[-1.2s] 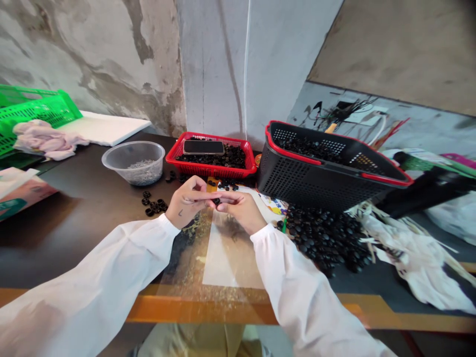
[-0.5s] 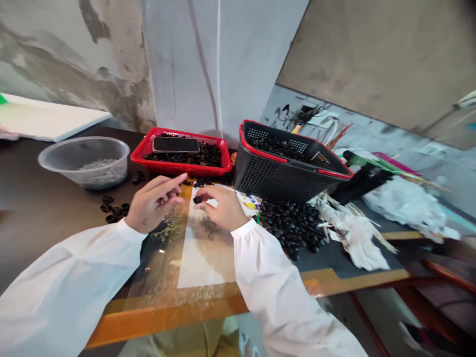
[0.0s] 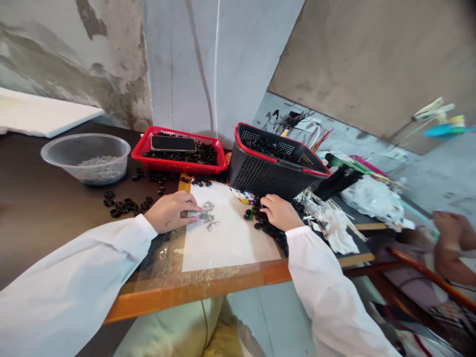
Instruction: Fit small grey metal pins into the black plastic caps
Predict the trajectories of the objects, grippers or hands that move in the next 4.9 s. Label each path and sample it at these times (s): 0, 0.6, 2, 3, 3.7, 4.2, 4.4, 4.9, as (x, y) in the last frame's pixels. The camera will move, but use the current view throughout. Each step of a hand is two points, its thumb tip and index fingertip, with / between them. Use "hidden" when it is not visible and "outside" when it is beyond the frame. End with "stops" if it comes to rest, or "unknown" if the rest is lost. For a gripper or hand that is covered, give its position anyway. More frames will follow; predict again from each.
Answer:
small black plastic cap piece: hidden (209, 184) (201, 188) hidden (202, 183) (200, 185) (198, 187) (188, 194)
black plastic cap shell: hidden hidden hidden hidden hidden hidden (144, 195) (174, 194)
left hand: (199, 217)/(202, 212) (204, 217)/(202, 217) (190, 190)/(190, 193) (191, 190)/(191, 191) (154, 176)/(155, 178) (138, 199)/(135, 193) (157, 198)/(145, 195) (177, 197)/(178, 191)
right hand: (263, 207)/(261, 208) (211, 188)/(209, 182) (201, 187)/(202, 186) (192, 195)/(191, 191) (206, 183)/(205, 180) (203, 185)/(201, 182) (200, 187)/(198, 184) (186, 198)/(188, 192)

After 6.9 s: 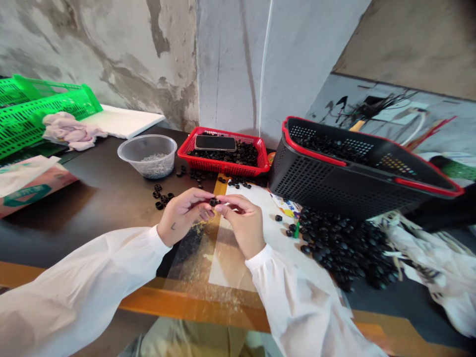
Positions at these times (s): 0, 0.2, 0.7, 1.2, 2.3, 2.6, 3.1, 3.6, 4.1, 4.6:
black plastic cap shell: (213, 201) (213, 201) (213, 201) (214, 202) (218, 203) (216, 206) (213, 204) (212, 211) (210, 211) (213, 217)
right hand: (215, 205)/(219, 195) (215, 204)/(222, 195) (217, 203)/(231, 184) (218, 202)/(229, 188) (216, 207)/(215, 198) (213, 208)/(213, 199) (215, 204)/(208, 194) (214, 207)/(211, 216) (208, 214)/(212, 215) (209, 220)/(206, 207)

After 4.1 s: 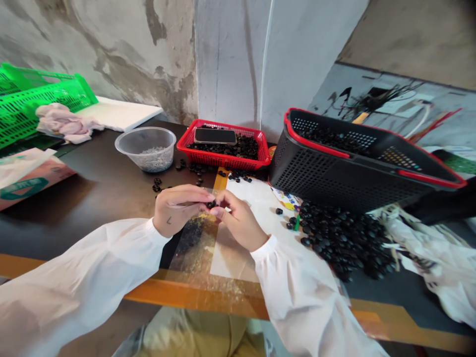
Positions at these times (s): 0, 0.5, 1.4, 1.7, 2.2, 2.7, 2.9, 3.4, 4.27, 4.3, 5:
black plastic cap shell: (211, 204) (214, 210) (222, 204) (232, 194) (217, 201) (217, 204) (215, 204) (214, 207) (215, 206) (214, 206) (209, 210)
right hand: (209, 206)/(213, 208) (210, 212)/(207, 200) (214, 208)/(217, 198) (223, 198)/(221, 186) (218, 204)/(215, 190) (220, 204)/(213, 199) (221, 204)/(212, 200) (217, 211)/(213, 207) (217, 210)/(216, 212) (216, 211)/(215, 213) (211, 215)/(213, 225)

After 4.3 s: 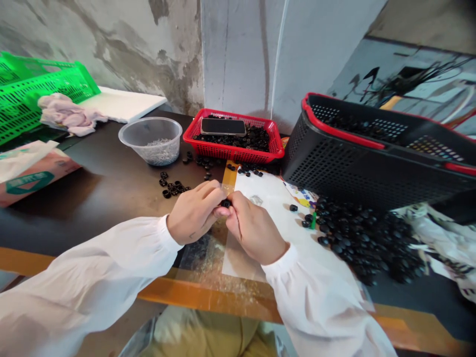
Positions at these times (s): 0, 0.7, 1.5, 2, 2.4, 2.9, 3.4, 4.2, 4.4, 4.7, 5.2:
black plastic cap shell: (225, 203) (221, 208) (223, 207) (218, 222) (219, 221) (217, 224) (222, 207) (232, 202) (229, 205) (226, 199) (332, 204)
left hand: (230, 212)/(222, 208) (221, 219)/(221, 213) (227, 216)/(219, 217) (221, 238)/(214, 226) (222, 236)/(217, 224) (217, 235)/(218, 224) (218, 214)/(221, 211) (231, 219)/(242, 187) (232, 223)/(245, 188) (230, 214)/(240, 185) (204, 171)/(213, 173)
right hand: (228, 208)/(227, 210) (223, 213)/(225, 224) (224, 217)/(223, 214) (220, 229)/(218, 228) (225, 225)/(223, 229) (216, 224)/(209, 239) (220, 212)/(218, 189) (228, 206)/(221, 200) (229, 207)/(223, 201) (228, 204)/(222, 197) (335, 200)/(329, 195)

